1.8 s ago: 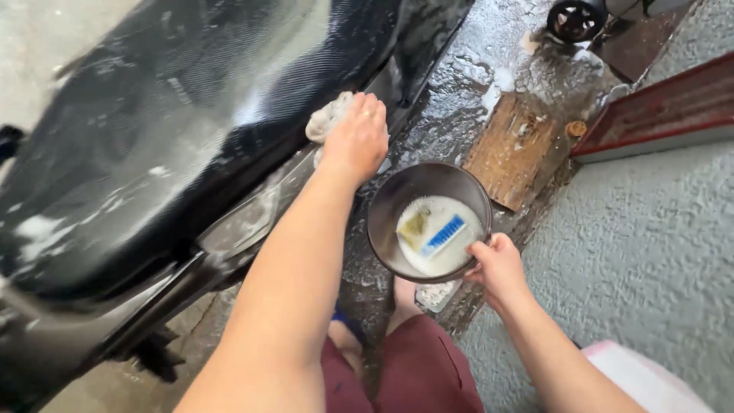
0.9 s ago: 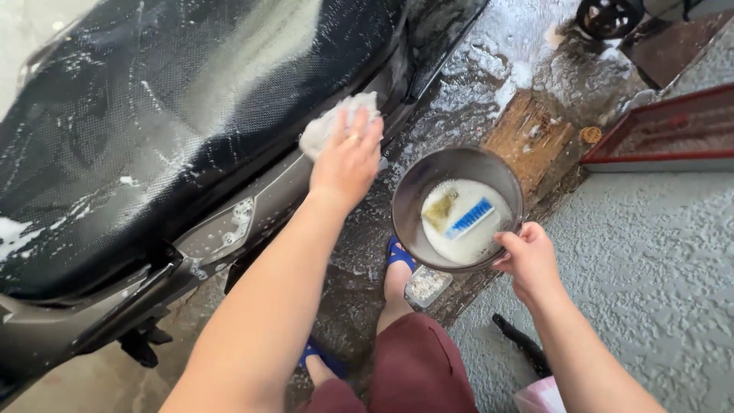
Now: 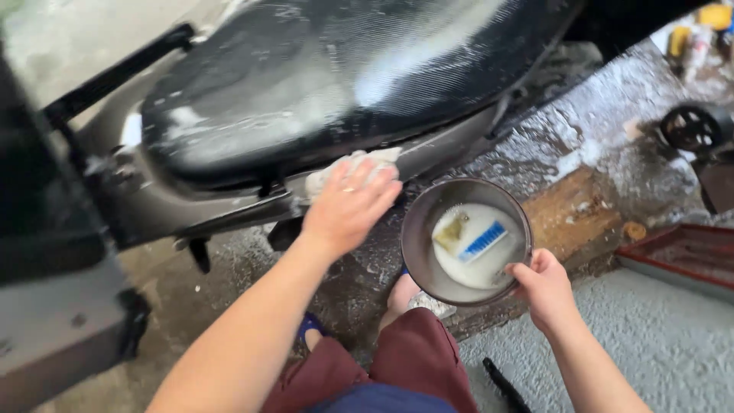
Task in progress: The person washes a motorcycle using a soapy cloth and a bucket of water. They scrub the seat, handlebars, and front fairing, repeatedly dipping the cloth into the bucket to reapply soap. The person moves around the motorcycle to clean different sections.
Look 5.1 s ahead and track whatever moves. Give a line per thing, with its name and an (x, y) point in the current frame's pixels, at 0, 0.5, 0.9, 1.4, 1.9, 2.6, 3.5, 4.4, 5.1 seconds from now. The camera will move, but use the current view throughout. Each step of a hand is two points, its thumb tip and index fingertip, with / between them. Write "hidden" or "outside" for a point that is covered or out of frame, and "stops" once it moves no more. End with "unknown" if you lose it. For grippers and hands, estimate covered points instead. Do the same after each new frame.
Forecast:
white soapy cloth: (347, 172) (333, 183) (294, 218) (375, 169) (348, 175) (346, 178) (385, 170) (493, 115) (490, 120)
dark brown bucket with brush and sponge: (466, 242) (417, 269) (426, 271) (455, 264) (437, 267) (477, 270) (513, 243) (598, 145) (602, 146)
left hand: (385, 200)/(398, 187) (348, 217)/(375, 192) (301, 245)/(323, 239) (405, 198)/(412, 191) (366, 194)/(395, 175) (360, 205)/(392, 186) (410, 203)/(421, 193) (512, 133)/(509, 119) (503, 131)/(504, 120)
right hand: (510, 266)/(521, 269) (474, 280)/(491, 280) (480, 285)/(495, 284) (502, 284)/(521, 283) (487, 285)/(510, 287) (515, 293)/(542, 303) (539, 276)/(546, 286) (602, 194)/(608, 201) (604, 200)/(611, 207)

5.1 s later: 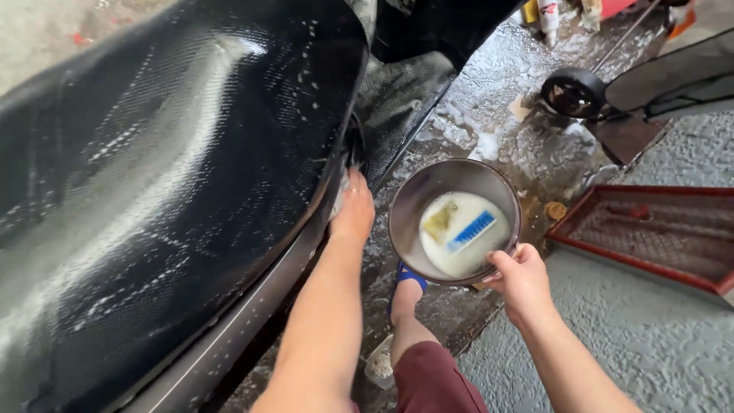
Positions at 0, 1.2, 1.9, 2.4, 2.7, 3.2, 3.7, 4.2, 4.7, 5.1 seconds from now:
white soapy cloth: (342, 193) (324, 253) (239, 321) (298, 260) (168, 408) (294, 259) (248, 367) (314, 278) (330, 221) (286, 288)
dark brown bucket with brush and sponge: (454, 221) (488, 191) (425, 73) (426, 81) stops
left hand: (360, 203)/(359, 186) (332, 289)/(332, 276) (268, 361)/(285, 322) (314, 274)/(319, 256) outside (337, 263)/(332, 265) outside outside outside outside/(103, 412)
right hand: (491, 255)/(501, 259) (518, 223)/(532, 227) (442, 122)/(429, 137) (440, 195)/(438, 196) (367, 308)/(356, 283) (349, 255)/(329, 244) (253, 365)/(254, 347) (314, 248)/(308, 265) (328, 198)/(310, 195) (286, 290)/(317, 253)

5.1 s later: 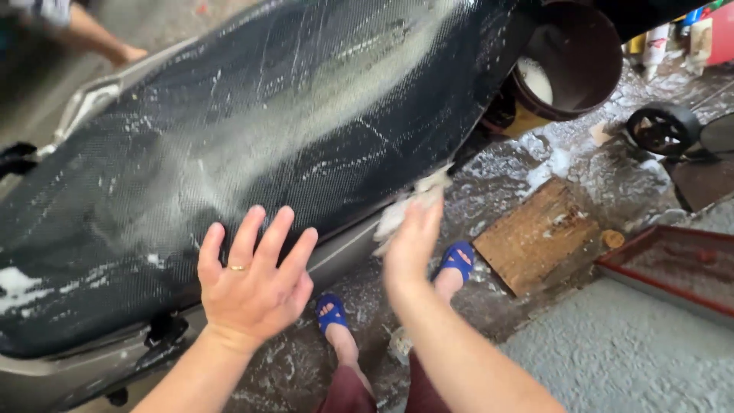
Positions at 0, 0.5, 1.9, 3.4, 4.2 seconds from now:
white soapy cloth: (411, 206) (450, 184) (246, 305) (612, 167) outside
left hand: (290, 261)/(311, 234) (297, 259)/(318, 232) outside (234, 392)/(242, 373) outside
right hand: (418, 205)/(440, 186) (464, 173)/(452, 167) (236, 330)/(207, 308) (717, 111)/(681, 171) outside

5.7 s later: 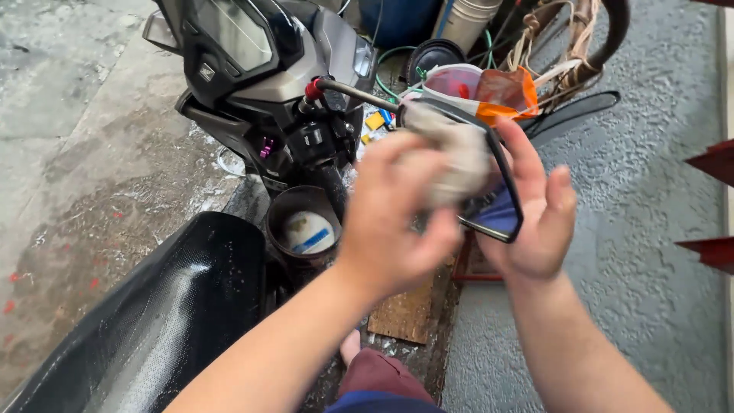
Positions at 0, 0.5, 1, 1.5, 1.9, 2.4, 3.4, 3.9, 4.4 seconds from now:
white soapy cloth: (450, 158) (428, 119) (426, 140) (254, 38) (283, 39) (231, 50) (270, 128) (279, 114) (236, 124)
motorcycle handlebar with dashboard and mirror: (247, 57) (247, 57) (247, 57) (247, 57) (222, 21) (187, 15) (194, 27) (202, 33) (205, 43)
left hand: (445, 206)/(445, 163) (454, 113)/(423, 135) (440, 161)/(416, 157) (284, 57)/(273, 56) (292, 31)/(265, 45) (234, 34)/(214, 52) (274, 147)/(273, 123) (298, 138)/(305, 133) (230, 133)/(231, 124)
right hand: (562, 168)/(499, 121) (500, 165)/(470, 117) (506, 166)/(456, 131) (361, 216)/(364, 192) (345, 184)/(350, 170) (360, 94)/(368, 82) (354, 91)/(377, 88) (357, 96)/(380, 92) (359, 94)/(384, 92)

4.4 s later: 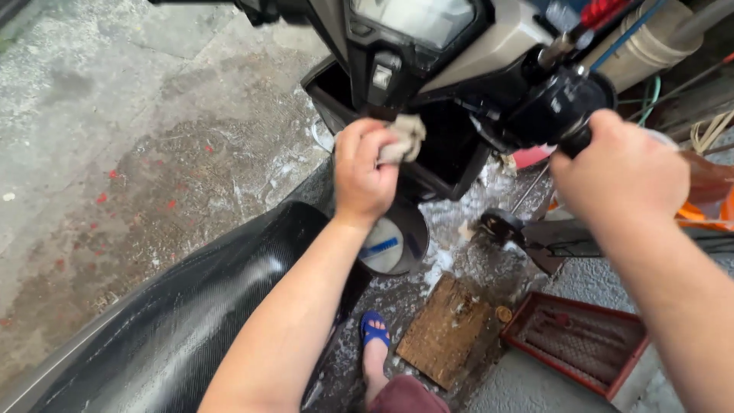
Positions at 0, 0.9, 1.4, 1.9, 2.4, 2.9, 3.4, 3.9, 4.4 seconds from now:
white soapy cloth: (399, 140) (316, 230) outside outside outside outside outside (52, 398) (188, 303)
left hand: (387, 147)/(394, 138) (298, 233)/(302, 211) outside outside outside outside outside (83, 400)/(48, 396) (201, 324)/(188, 299)

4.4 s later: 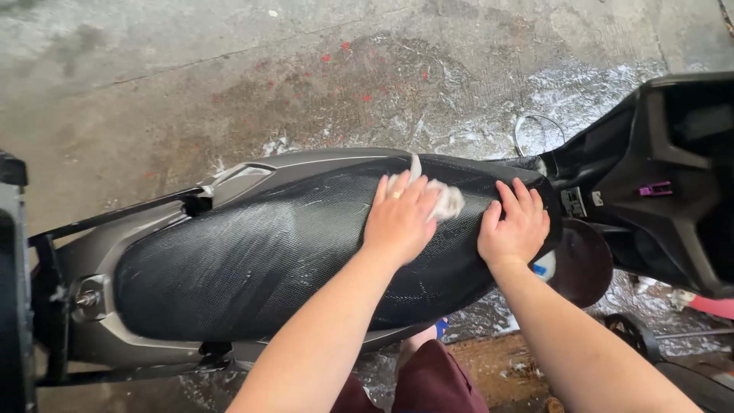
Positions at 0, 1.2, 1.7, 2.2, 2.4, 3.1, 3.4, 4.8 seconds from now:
white soapy cloth: (434, 197) (313, 334) (196, 287) (297, 235) (325, 207) (511, 187) (467, 260) (426, 158)
left hand: (431, 220)/(434, 194) (298, 339)/(311, 324) (221, 313)/(193, 283) (317, 263)/(296, 226) (346, 230)/(324, 199) (520, 192)/(511, 178) (451, 284)/(474, 263) (432, 163)/(416, 173)
right hand: (496, 205)/(499, 185) (451, 304)/(462, 272) (404, 322)/(406, 297) (473, 224)/(486, 189) (479, 212)/(481, 182) (505, 215)/(527, 175) (540, 278)/(561, 244) (598, 293)/(585, 275)

